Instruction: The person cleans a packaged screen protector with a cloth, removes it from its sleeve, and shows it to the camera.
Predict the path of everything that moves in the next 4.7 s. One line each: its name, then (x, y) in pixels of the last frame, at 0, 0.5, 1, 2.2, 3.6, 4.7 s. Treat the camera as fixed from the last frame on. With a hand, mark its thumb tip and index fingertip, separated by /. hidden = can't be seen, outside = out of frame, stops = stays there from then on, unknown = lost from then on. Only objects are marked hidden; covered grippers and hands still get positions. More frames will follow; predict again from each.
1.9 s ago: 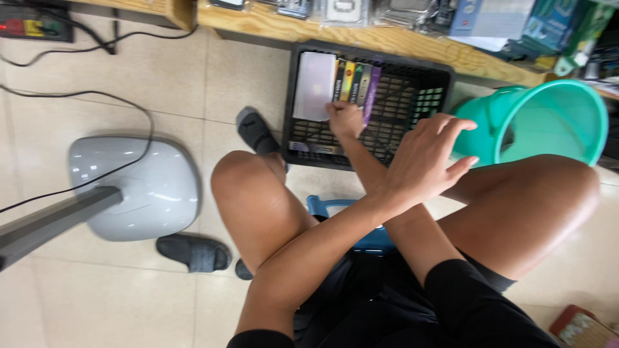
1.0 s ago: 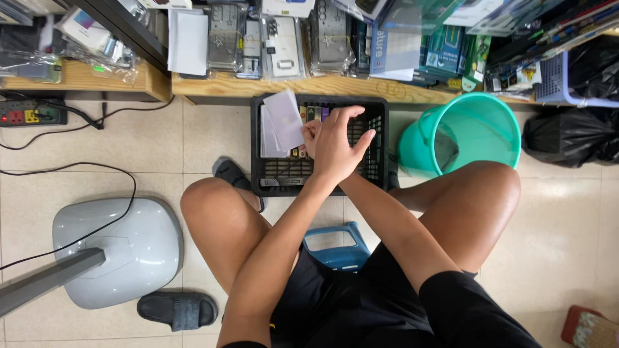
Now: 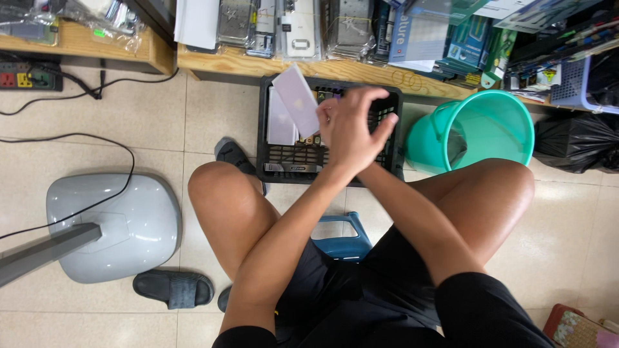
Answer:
white translucent sleeve: (298, 101) (363, 95) (373, 99) (400, 153) (405, 164) (367, 84)
purple glass screen protector: hidden hidden (368, 46) (429, 110) (457, 98) (398, 113)
left hand: (398, 121)/(392, 96) (363, 71)/(365, 86) (385, 80)/(382, 95) (418, 137)/(399, 151) (418, 147)/(410, 158) (384, 87)/(384, 101)
right hand: (326, 107)/(324, 107) (371, 139)/(371, 122) (371, 137)/(369, 153) (414, 108)/(430, 97) (486, 113)/(441, 74) (429, 94)/(387, 100)

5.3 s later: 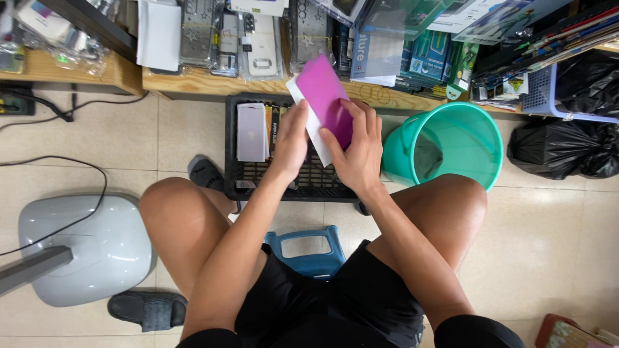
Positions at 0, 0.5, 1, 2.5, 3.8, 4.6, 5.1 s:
white translucent sleeve: (313, 130) (298, 94) (305, 99) (317, 148) (361, 152) (364, 167) (361, 164)
purple glass screen protector: (326, 101) (323, 105) (331, 110) (329, 110) (396, 96) (399, 95) (388, 114)
left hand: (296, 100)/(325, 111) (310, 104)/(319, 105) (316, 107)/(325, 105) (326, 117)/(328, 100) (350, 146)/(347, 155) (358, 151)/(349, 165) (362, 148)/(358, 163)
right hand: (328, 131)/(342, 104) (342, 127)/(348, 106) (353, 126)/(355, 111) (322, 136)/(346, 104) (434, 98)/(369, 99) (430, 110)/(359, 97) (457, 101)/(430, 72)

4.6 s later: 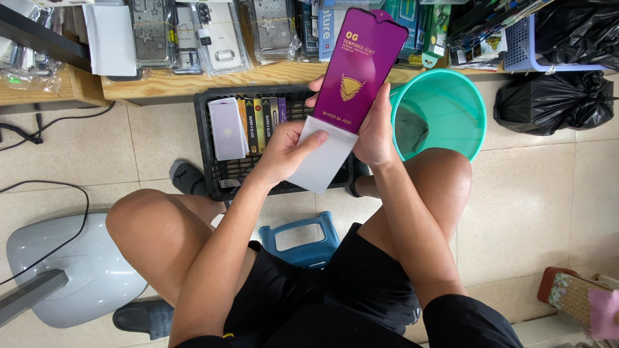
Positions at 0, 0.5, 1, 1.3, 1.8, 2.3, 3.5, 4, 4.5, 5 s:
white translucent sleeve: (322, 157) (317, 155) (293, 139) (280, 116) (290, 140) (274, 124) (270, 116) stops
purple glass screen protector: (359, 72) (353, 94) hidden hidden hidden hidden hidden hidden hidden hidden
white translucent sleeve: (227, 129) (227, 129) (227, 129) (227, 129) (227, 129) (227, 129) (227, 129) (226, 128) (261, 121) (285, 123)
left hand: (327, 136)/(320, 153) (330, 133)/(328, 149) (303, 117)/(307, 126) (248, 93)/(249, 76) (325, 158)/(329, 152) (335, 162)/(339, 158) (328, 156)/(333, 150) (314, 132)/(316, 123) (278, 101)/(240, 86) (295, 102)/(279, 88)
right hand: (392, 84)/(319, 79) (421, 70)/(392, 42) (331, 103)/(307, 101) (295, 124)/(297, 128) (295, 139)/(296, 140) (286, 129)/(291, 125) (238, 137)/(244, 137) (246, 131)/(249, 131) (298, 147)/(296, 138) (304, 152)/(309, 146)

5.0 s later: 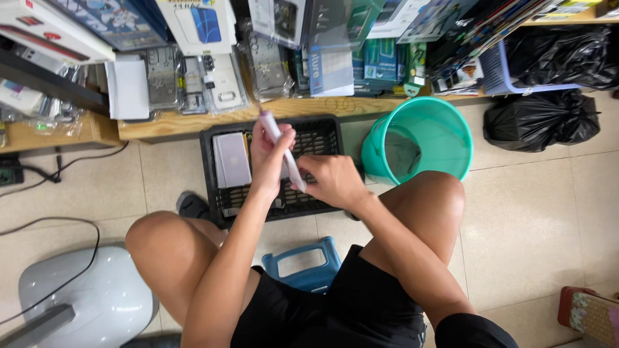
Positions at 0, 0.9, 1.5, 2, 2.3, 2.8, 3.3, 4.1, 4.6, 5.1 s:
white translucent sleeve: (281, 150) (297, 153) (273, 153) (264, 129) (251, 126) (250, 128) (249, 126) (252, 126) stops
purple glass screen protector: hidden (314, 128) (347, 114) (299, 142) (289, 141) (290, 144) (290, 142) (292, 144) stops
left hand: (290, 131)/(275, 120) (314, 172)/(292, 126) (284, 140)/(253, 116) (268, 127)/(281, 136) (264, 125)/(273, 142) (262, 128)/(270, 137) (262, 127)/(269, 138) (266, 128)/(271, 137) (268, 133)/(273, 142) (272, 134)/(274, 146)
right hand: (299, 175)/(303, 169) (329, 128)/(317, 111) (382, 106)/(335, 97) (323, 127)/(287, 141) (310, 127)/(274, 151) (310, 130)/(269, 159) (313, 129)/(269, 149) (311, 127)/(270, 145) (314, 126)/(273, 146) (316, 122)/(278, 153)

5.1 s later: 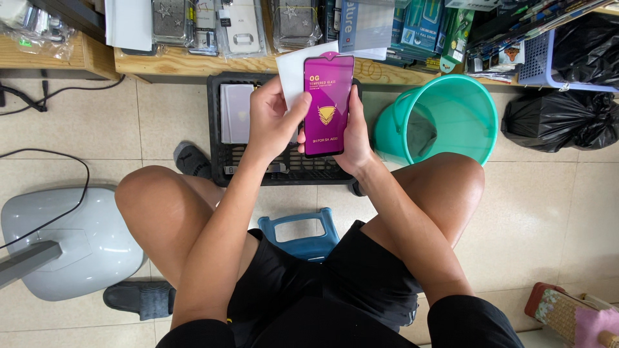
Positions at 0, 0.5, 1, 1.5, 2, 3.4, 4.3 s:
white translucent sleeve: (293, 79) (286, 75) (308, 81) (281, 81) (290, 96) (284, 79) (305, 98)
purple glass screen protector: (327, 104) (322, 106) (328, 80) (312, 84) (315, 93) (312, 90) (349, 59)
left hand: (309, 91)/(308, 106) (301, 80)/(307, 99) (303, 86)/(327, 84) (295, 83)/(303, 74) (299, 84)/(309, 66) (301, 85)/(301, 59) (297, 82)/(301, 86)
right hand: (355, 84)/(305, 114) (351, 82)/(301, 115) (328, 103)/(340, 83) (334, 101)/(336, 78) (336, 108)/(340, 89) (331, 108)/(339, 89) (330, 110)/(349, 67)

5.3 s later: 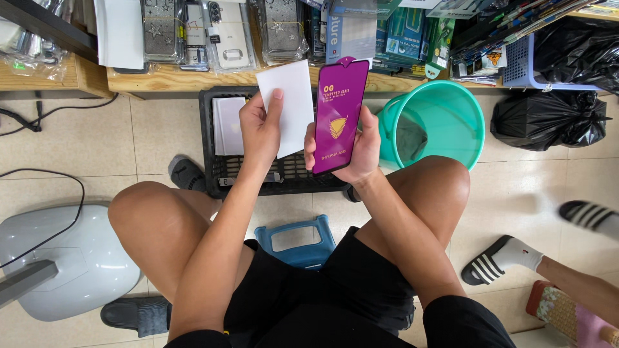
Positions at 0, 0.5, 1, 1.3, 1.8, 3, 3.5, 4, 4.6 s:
white translucent sleeve: (289, 107) (284, 101) (292, 110) (312, 112) (325, 136) (308, 132) (283, 109) (282, 130) (279, 126)
purple glass screen protector: (339, 116) (313, 94) (325, 89) (397, 74) (383, 80) (333, 96) hidden hidden hidden
left hand: (278, 91)/(286, 107) (271, 91)/(291, 101) (283, 94)/(298, 105) (305, 108)/(311, 115) (324, 131)/(313, 143) (306, 113)/(311, 120) (255, 94)/(243, 76) (332, 168)/(338, 182) (336, 172)/(336, 180)
right hand: (369, 108)/(314, 113) (303, 116)/(329, 87) (311, 115)/(344, 75) (415, 84)/(378, 66) (420, 83)/(364, 67) (347, 96)/(322, 99) (295, 117)/(295, 117) (288, 139)/(294, 134) (291, 133)/(293, 133)

